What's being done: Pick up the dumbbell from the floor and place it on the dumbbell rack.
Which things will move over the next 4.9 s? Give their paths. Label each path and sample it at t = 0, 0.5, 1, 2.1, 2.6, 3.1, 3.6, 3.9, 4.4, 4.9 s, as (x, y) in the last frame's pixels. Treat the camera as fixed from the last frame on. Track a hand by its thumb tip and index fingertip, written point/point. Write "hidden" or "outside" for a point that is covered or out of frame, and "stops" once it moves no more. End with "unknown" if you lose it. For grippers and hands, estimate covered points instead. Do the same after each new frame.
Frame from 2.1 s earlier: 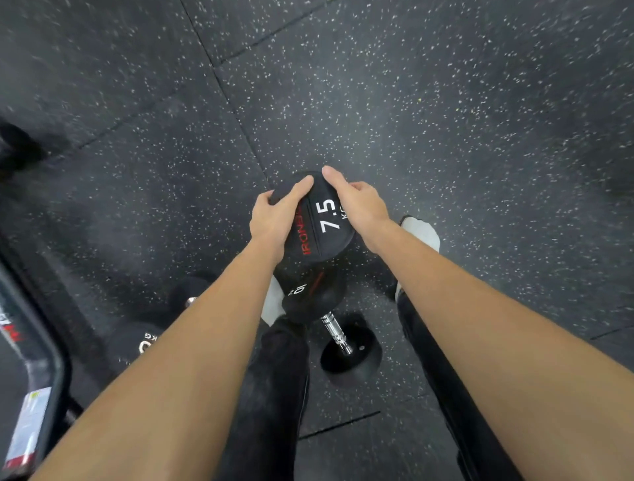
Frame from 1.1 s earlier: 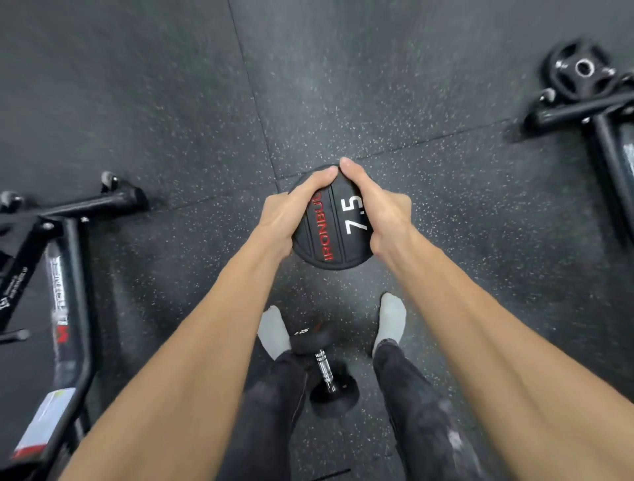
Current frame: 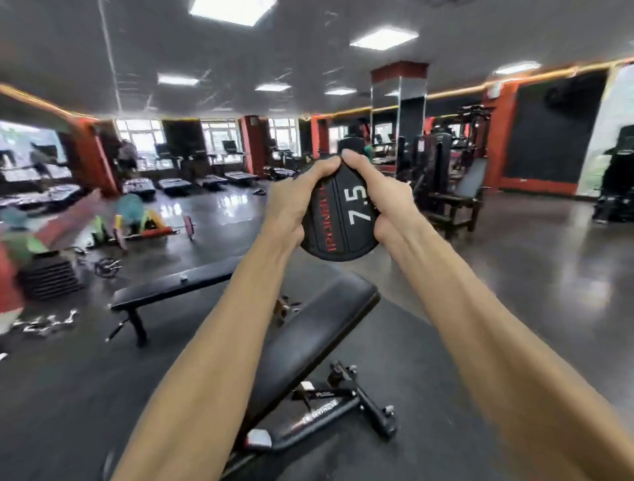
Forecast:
black 7.5 kg dumbbell: (339, 210) outside hidden hidden hidden hidden hidden hidden hidden hidden
left hand: (343, 167)/(334, 181) outside unknown
right hand: (338, 159)/(345, 179) outside unknown

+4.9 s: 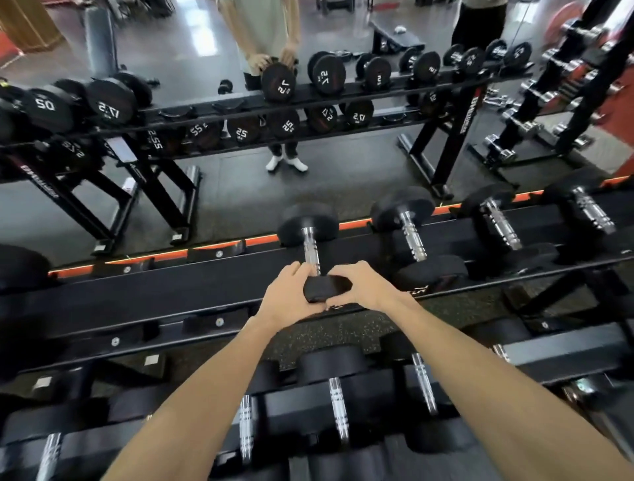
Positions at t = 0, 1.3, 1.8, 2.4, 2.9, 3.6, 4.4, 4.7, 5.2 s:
left hand: (328, 305)/(313, 281) (61, 469)/(21, 465) unknown
right hand: (327, 306)/(328, 287) (78, 461)/(47, 422) unknown

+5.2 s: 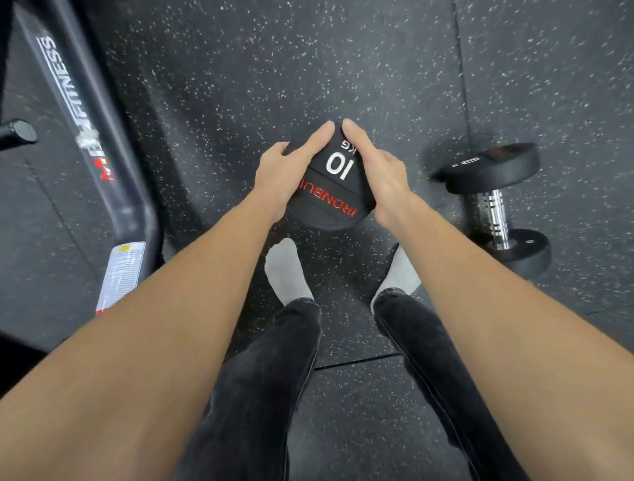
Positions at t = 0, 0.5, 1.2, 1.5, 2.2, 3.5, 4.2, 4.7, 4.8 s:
black 10 kg dumbbell: (330, 181) (345, 210) hidden hidden hidden hidden outside outside outside
left hand: (335, 127)/(314, 148) (354, 157)/(344, 180) unknown
right hand: (335, 129)/(342, 155) (359, 154)/(357, 185) unknown

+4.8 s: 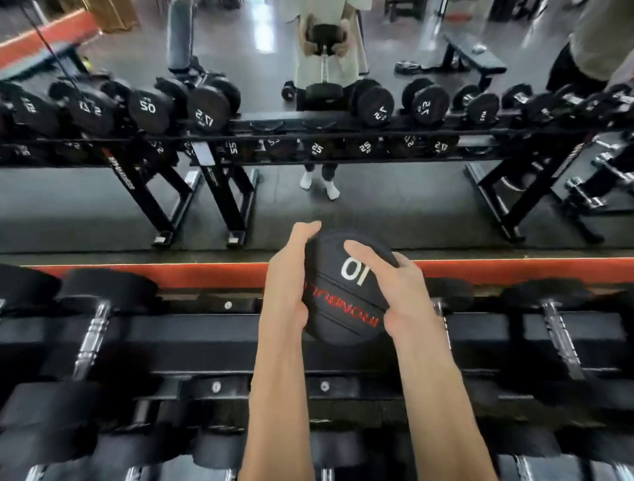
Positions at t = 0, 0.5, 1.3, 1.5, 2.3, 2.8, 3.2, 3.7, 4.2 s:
black 10 kg dumbbell: (346, 288) (321, 292) (328, 317) (323, 323) (326, 338) (330, 333) (330, 333) hidden hidden
left hand: (325, 226)/(338, 245) (307, 248)/(306, 267) (331, 378)/(315, 344) (325, 393)/(305, 357) (321, 418)/(311, 379) (295, 432)/(293, 411) outside unknown
right hand: (341, 248)/(355, 254) (312, 256)/(330, 263) (329, 356)/(343, 339) (321, 377)/(336, 347) (339, 421)/(325, 379) (325, 423)/(324, 409) outside unknown

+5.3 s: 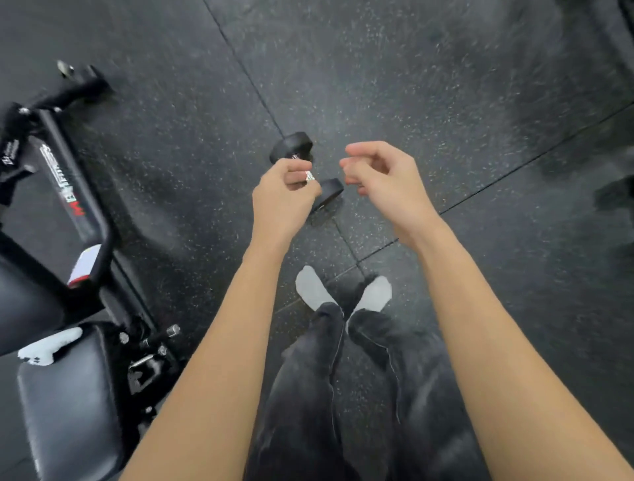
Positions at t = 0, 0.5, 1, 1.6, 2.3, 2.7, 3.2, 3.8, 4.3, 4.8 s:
black 10 kg dumbbell: (307, 175) (306, 174) (301, 170) (292, 148) (292, 144) (305, 125) (403, 110) outside outside outside
left hand: (315, 185)/(312, 164) (325, 207)/(313, 191) (314, 203)/(310, 193) (286, 114)/(289, 118) (285, 92)/(287, 114) (298, 33)/(292, 86) outside/(443, 44) outside outside outside
right hand: (349, 168)/(347, 153) (334, 193)/(327, 176) (329, 187)/(320, 181) (293, 122)/(293, 119) (286, 85)/(289, 114) (314, 60)/(308, 92) (534, 2)/(467, 58) outside outside unknown

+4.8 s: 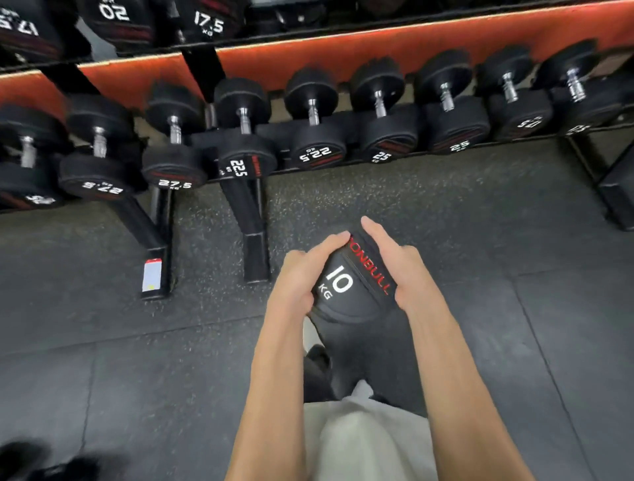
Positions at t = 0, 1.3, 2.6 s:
black 10 kg dumbbell: (352, 278) outside outside
left hand: (352, 238)/(346, 254) outside outside
right hand: (357, 217)/(360, 247) outside outside

